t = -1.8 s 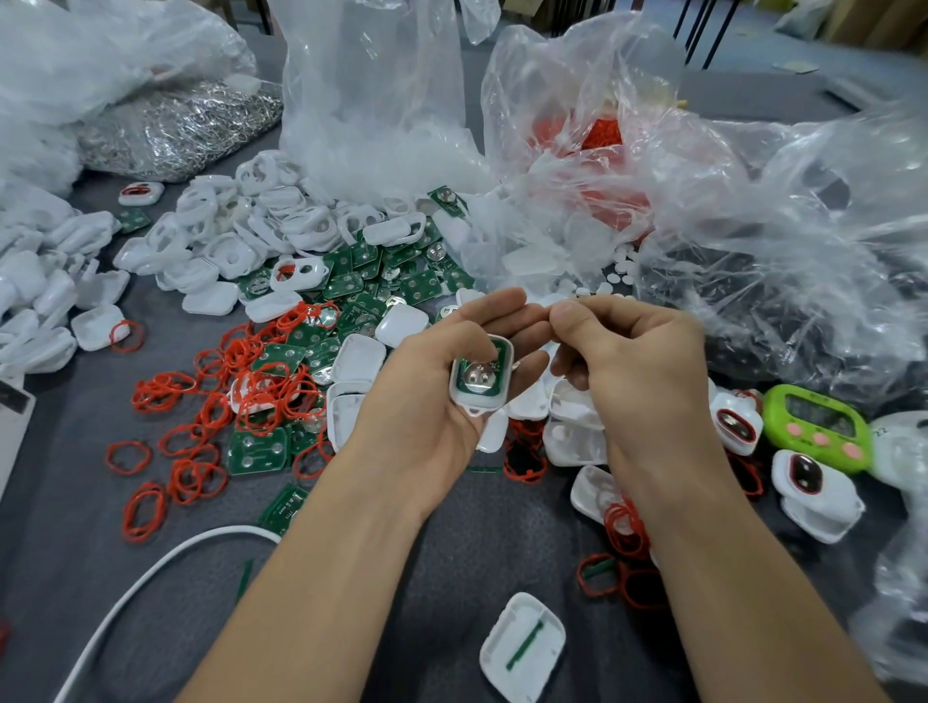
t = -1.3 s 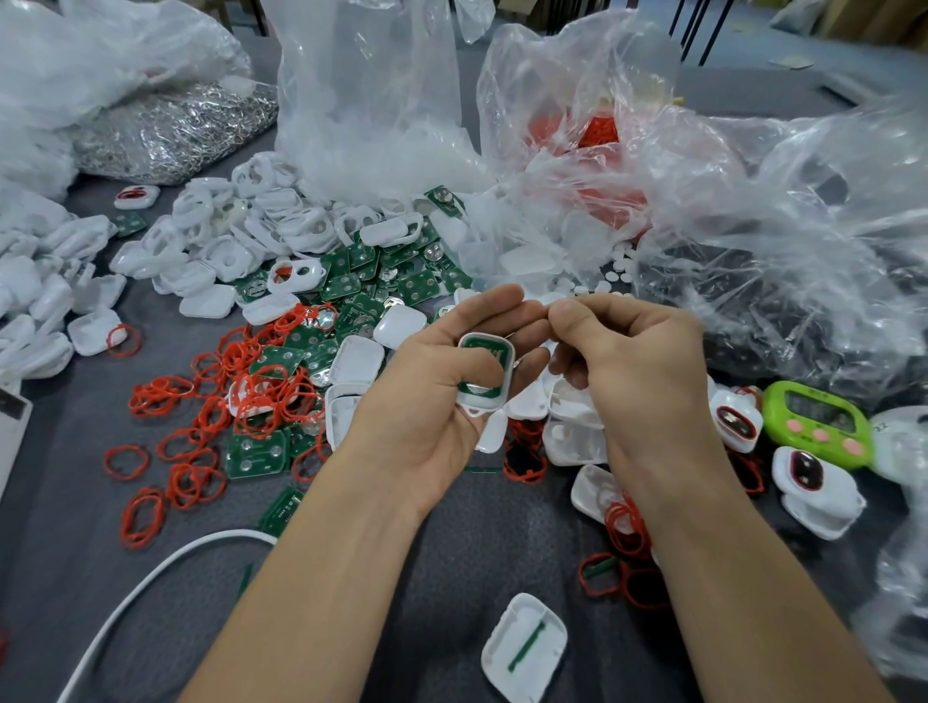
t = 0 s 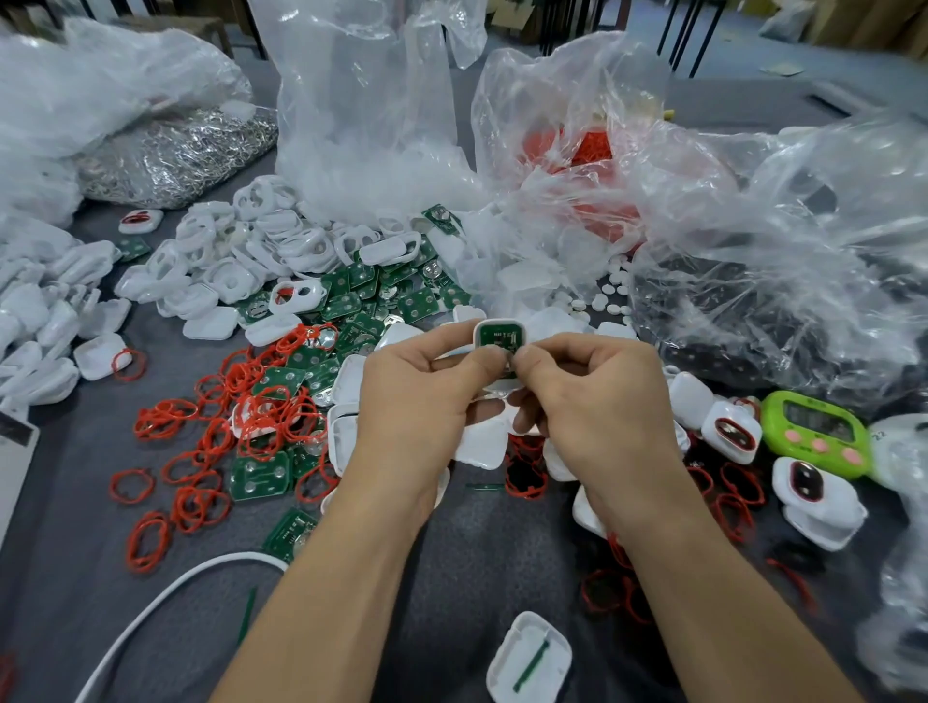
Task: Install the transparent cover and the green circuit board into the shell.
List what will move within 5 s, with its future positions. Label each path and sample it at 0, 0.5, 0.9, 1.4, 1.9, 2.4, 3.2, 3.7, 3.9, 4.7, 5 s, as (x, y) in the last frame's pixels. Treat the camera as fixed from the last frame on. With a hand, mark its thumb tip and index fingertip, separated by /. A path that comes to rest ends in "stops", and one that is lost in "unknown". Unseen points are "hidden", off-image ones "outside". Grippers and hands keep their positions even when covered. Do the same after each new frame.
white shell with green circuit board: (499, 352) (510, 365) (516, 373) (518, 369) (504, 368) (503, 365) (497, 373) (461, 364) (462, 364) (469, 370) (485, 371)
white plastic back cover: hidden hidden hidden hidden hidden hidden hidden hidden hidden (544, 343) (571, 332)
left hand: (499, 354)/(502, 328) (507, 367)/(517, 332) (521, 364)/(542, 334) (515, 364)/(541, 335) (507, 360)/(520, 340) (504, 356)/(522, 334) (494, 344)/(522, 347) (465, 345)/(481, 341) (462, 349)/(480, 335) (462, 339)/(489, 339) (471, 334)/(504, 338)
right hand: (519, 345)/(504, 356) (523, 341)/(515, 361) (511, 340)/(516, 363) (540, 319)/(522, 364) (527, 358)/(510, 353) (525, 353)/(515, 347) (515, 358)/(503, 350) (570, 372)/(560, 371) (535, 419)/(518, 387) (568, 331)/(557, 325) (581, 332)/(548, 324)

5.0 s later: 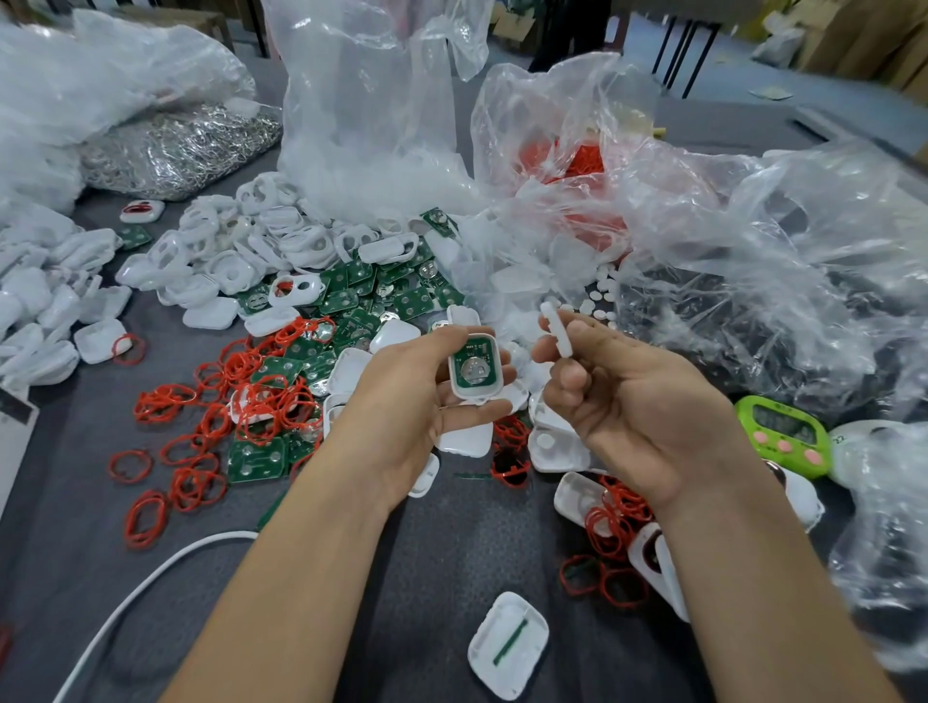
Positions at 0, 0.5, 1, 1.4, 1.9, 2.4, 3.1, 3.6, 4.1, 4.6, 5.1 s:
white shell with green circuit board: (476, 367) (478, 367) (475, 366) (478, 370) (482, 373) (478, 380) (490, 392) (492, 383) (500, 377) stops
white plastic back cover: (557, 330) (535, 354) (557, 348) (556, 342) (529, 348) (496, 381) (494, 394) (493, 381) (501, 377) stops
left hand: (464, 331)/(495, 336) (466, 333)/(497, 338) (462, 332)/(493, 337) (465, 337)/(497, 342) (464, 328)/(502, 349) (471, 326)/(514, 356) (486, 372)/(523, 368) (486, 374)/(526, 354) (497, 364)/(525, 342) (489, 364)/(510, 339) (493, 358)/(497, 336)
right hand: (566, 331)/(536, 323) (542, 362)/(520, 309) (558, 351)/(545, 307) (561, 333)/(559, 315) (542, 332)/(528, 322) (506, 354)/(493, 336) (499, 356)/(496, 337) (510, 359)/(499, 349) (520, 347)/(517, 351) stops

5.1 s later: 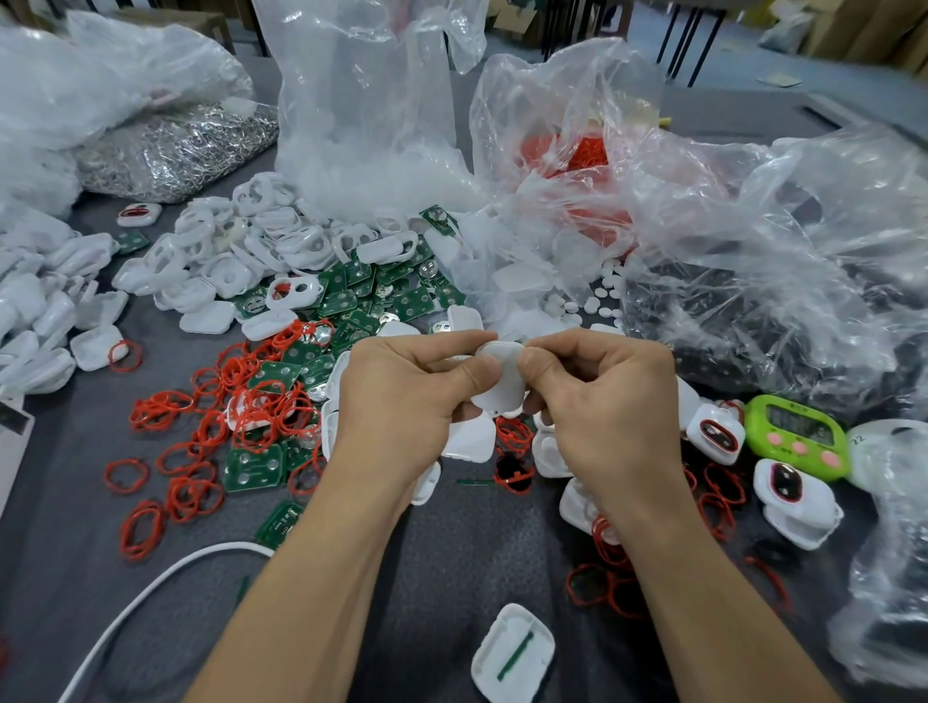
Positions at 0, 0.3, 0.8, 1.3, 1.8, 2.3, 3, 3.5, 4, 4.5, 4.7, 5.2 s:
white shell with green circuit board: (499, 378) (498, 380) (514, 353) (506, 355) (495, 366) (501, 357) (508, 342) (513, 341) (502, 354) (505, 355) (503, 360) (513, 345)
white plastic back cover: (500, 378) (499, 380) (518, 354) (511, 356) (495, 370) (503, 366) (511, 345) (513, 349) (502, 359) (507, 358) (504, 365) (514, 347)
left hand: (495, 361)/(498, 338) (495, 363)/(498, 341) (515, 368)/(519, 345) (514, 358)/(516, 334) (501, 348)/(489, 325) (500, 364)/(498, 321) (501, 353)/(499, 330) (502, 348)/(505, 312) (494, 354)/(504, 322) (507, 352)/(510, 319) (509, 360)/(515, 324) (510, 347)/(502, 315)
right hand: (523, 349)/(514, 359) (515, 349)/(511, 363) (528, 335)/(521, 326) (522, 341)/(511, 332) (503, 353)/(495, 338) (524, 356)/(506, 328) (522, 350)/(507, 346) (514, 344)/(504, 320) (504, 355)/(493, 338) (527, 348)/(500, 327) (525, 351)/(495, 332) (530, 357)/(525, 320)

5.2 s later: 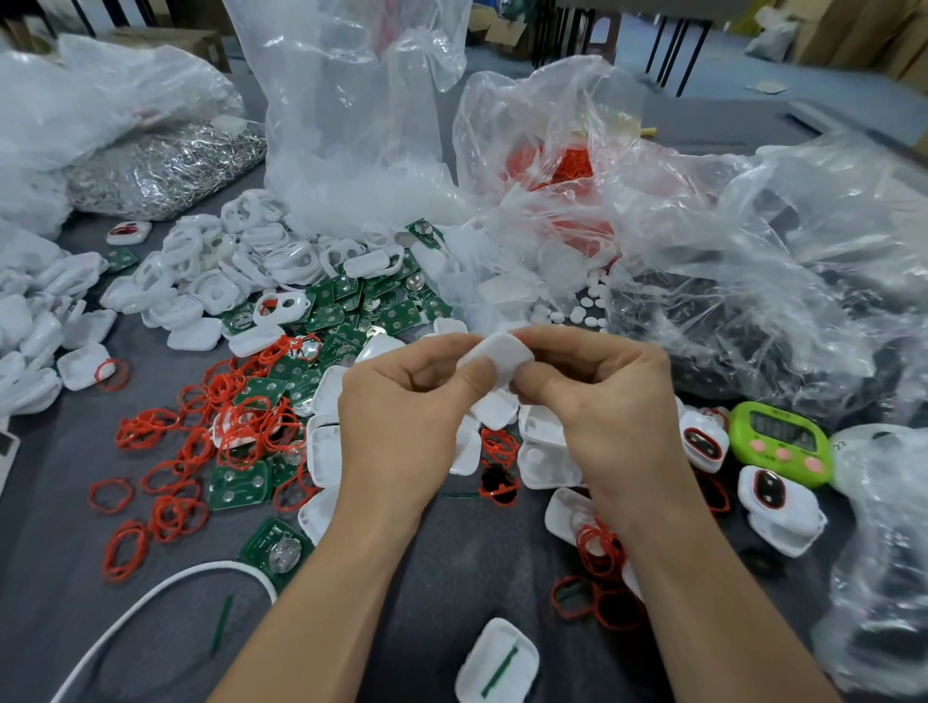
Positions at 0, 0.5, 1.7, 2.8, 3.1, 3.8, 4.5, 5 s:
white shell with green circuit board: (494, 358) (502, 357) (497, 399) (491, 381) (489, 384) (498, 388) (510, 383) (505, 377)
left hand: (492, 360)/(484, 328) (498, 369)/(494, 328) (489, 406)/(498, 385) (485, 364)/(504, 343) (490, 365)/(506, 344) (499, 378)/(510, 352) (501, 384)/(515, 356) (490, 391)/(505, 358)
right hand: (512, 369)/(505, 333) (509, 365)/(506, 332) (507, 378)/(481, 364) (494, 384)/(487, 372) (498, 386)/(489, 378) (499, 387)/(496, 374) (504, 418)/(502, 373) (504, 375)/(500, 363)

